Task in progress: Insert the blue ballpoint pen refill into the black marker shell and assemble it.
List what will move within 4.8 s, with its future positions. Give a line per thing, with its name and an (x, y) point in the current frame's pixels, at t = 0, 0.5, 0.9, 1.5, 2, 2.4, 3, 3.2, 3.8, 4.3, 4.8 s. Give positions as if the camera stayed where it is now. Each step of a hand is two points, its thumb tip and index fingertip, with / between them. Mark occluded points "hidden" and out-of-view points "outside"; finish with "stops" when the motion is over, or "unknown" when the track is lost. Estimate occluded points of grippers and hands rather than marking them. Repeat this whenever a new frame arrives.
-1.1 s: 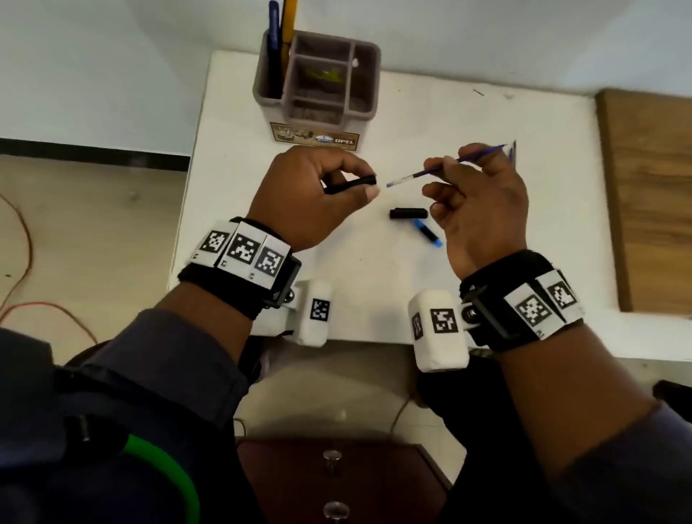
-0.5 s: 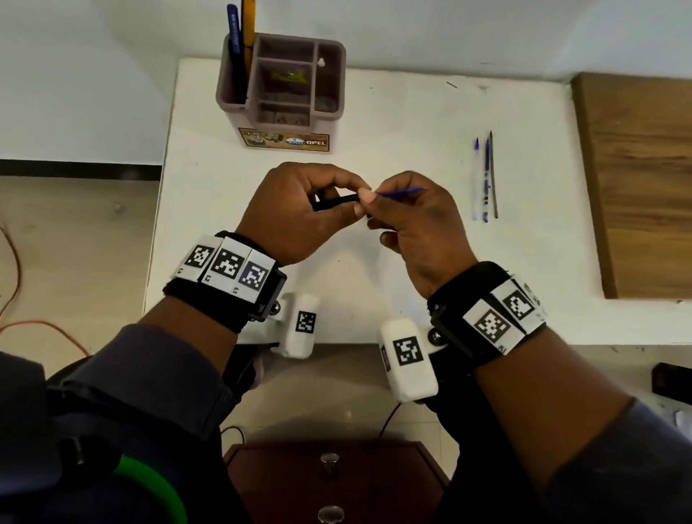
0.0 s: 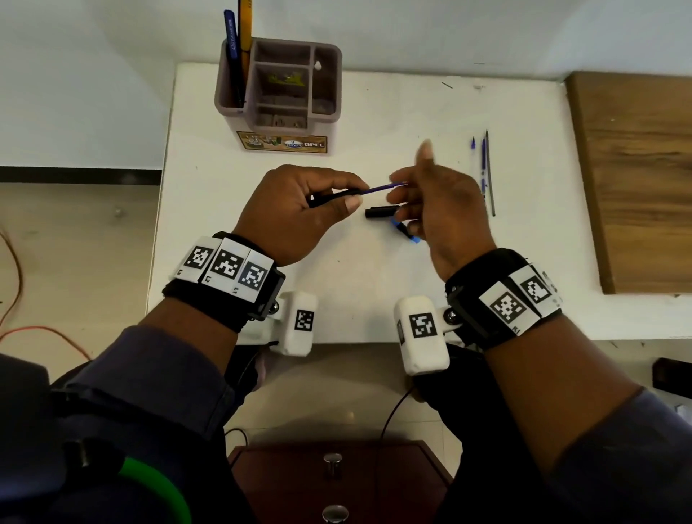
blue and black marker tip section: (405, 230) (401, 226) (423, 171) (416, 175) (382, 190) (378, 195) (379, 201) (379, 201) (377, 208) stops
left hand: (356, 195)/(365, 185) (353, 193)/(364, 184) (355, 193)/(366, 186) (358, 194)/(370, 183) (359, 198)/(365, 185) (359, 201)/(360, 190) (359, 206)/(364, 195) (360, 207)/(365, 194) stops
right hand: (423, 146)/(393, 185) (395, 230)/(407, 233) (427, 166)/(419, 171) (423, 162)/(431, 160) (395, 179)/(394, 181) (390, 184)/(388, 191) (393, 185)/(393, 219) (394, 184)/(394, 214) (391, 180)/(394, 233) (388, 193)/(390, 212) (390, 180)/(390, 219)

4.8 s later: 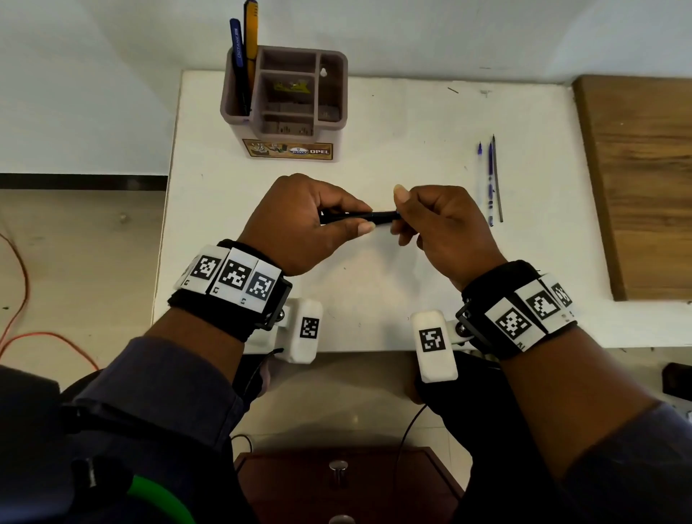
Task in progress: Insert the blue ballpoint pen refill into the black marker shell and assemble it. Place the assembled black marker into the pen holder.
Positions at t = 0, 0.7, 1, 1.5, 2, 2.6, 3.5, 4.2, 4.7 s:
black marker shell: (341, 216) (333, 209) (331, 209) (327, 205) (327, 204) (333, 212) (336, 196) (237, 43) (247, 79)
blue and black marker tip section: (385, 216) (380, 206) (378, 204) (373, 199) (370, 198) hidden hidden hidden hidden
black marker cap: (389, 219) (389, 219) (389, 219) (413, 184) (401, 195) (382, 210) (393, 180) outside (245, 26)
left hand: (367, 219)/(369, 206) (360, 211)/(361, 197) (357, 210)/(358, 196) (354, 205)/(352, 192) (355, 205)/(353, 193) (360, 215)/(360, 204) (361, 197)/(362, 184) (215, 41)/(207, 29) (237, 77)/(223, 58)
right hand: (397, 187)/(397, 226) (416, 179)/(408, 210) (390, 228)/(394, 211) (426, 185)/(419, 183) (415, 192)/(403, 188) (391, 204)/(382, 204) (382, 175)/(381, 178) outside (233, 31)/outside

